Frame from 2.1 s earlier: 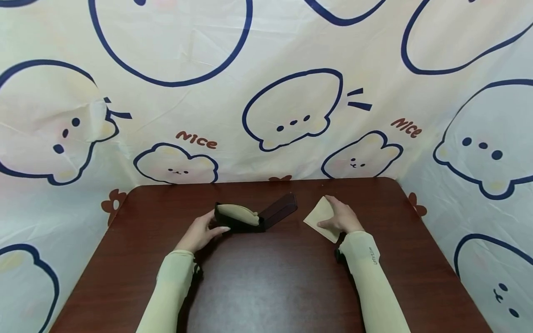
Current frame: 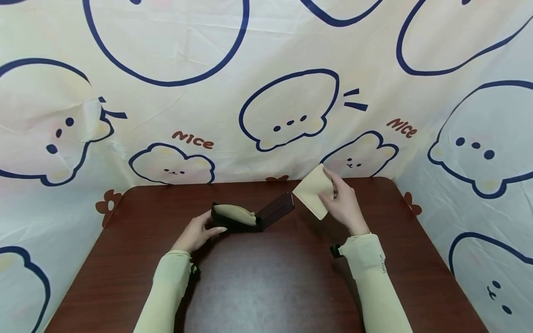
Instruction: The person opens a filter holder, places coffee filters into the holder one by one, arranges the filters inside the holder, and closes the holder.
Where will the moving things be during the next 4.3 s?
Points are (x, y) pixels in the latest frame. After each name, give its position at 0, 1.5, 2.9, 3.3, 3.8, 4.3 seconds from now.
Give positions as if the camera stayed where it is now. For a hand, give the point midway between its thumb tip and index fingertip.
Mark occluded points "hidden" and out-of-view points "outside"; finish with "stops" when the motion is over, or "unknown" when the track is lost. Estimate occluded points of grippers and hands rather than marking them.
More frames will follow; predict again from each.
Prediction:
beige paper coffee filter: (314, 191) (288, 187) (238, 198) (232, 204) (231, 207) (229, 209)
right hand: (316, 179) (288, 179) (241, 196) (230, 201) (229, 206) (228, 209)

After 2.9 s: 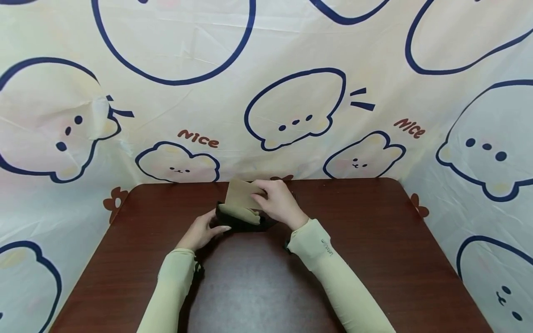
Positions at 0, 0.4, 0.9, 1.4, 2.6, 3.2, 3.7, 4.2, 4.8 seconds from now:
beige paper coffee filter: (242, 197) (237, 203) (235, 206) (233, 208) (232, 210) (230, 210) (231, 208) (234, 211) (239, 212)
right hand: (245, 196) (234, 200) (233, 205) (233, 209) (233, 216) (232, 215) (230, 213) (235, 210) (253, 197)

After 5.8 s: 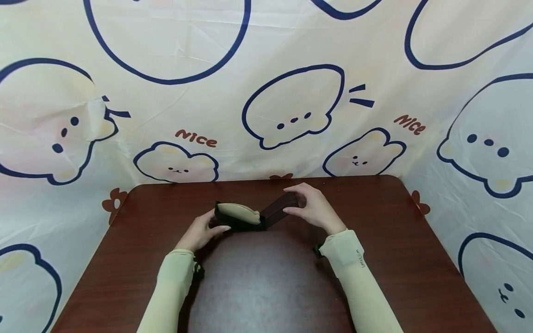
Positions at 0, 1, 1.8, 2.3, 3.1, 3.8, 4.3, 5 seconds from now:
right hand: (279, 200) (262, 196) (238, 197) (227, 201) (220, 204) (217, 207) stops

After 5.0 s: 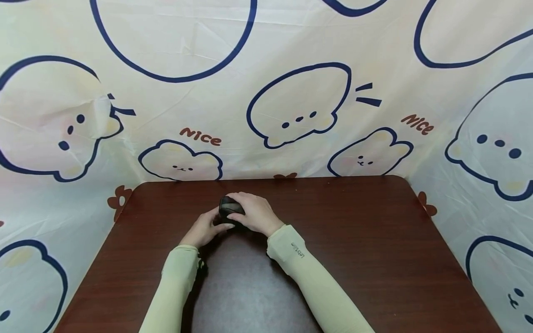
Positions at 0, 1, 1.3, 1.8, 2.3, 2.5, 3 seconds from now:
black filter holder with translucent lid: (237, 213) (240, 214) (246, 212) (266, 209) (279, 217) (280, 221) (281, 221)
left hand: (227, 216) (227, 216) (234, 216) (249, 210) (262, 209) (268, 212) (273, 211)
right hand: (221, 207) (233, 213) (241, 212) (261, 209) (268, 212) (267, 206) (270, 206)

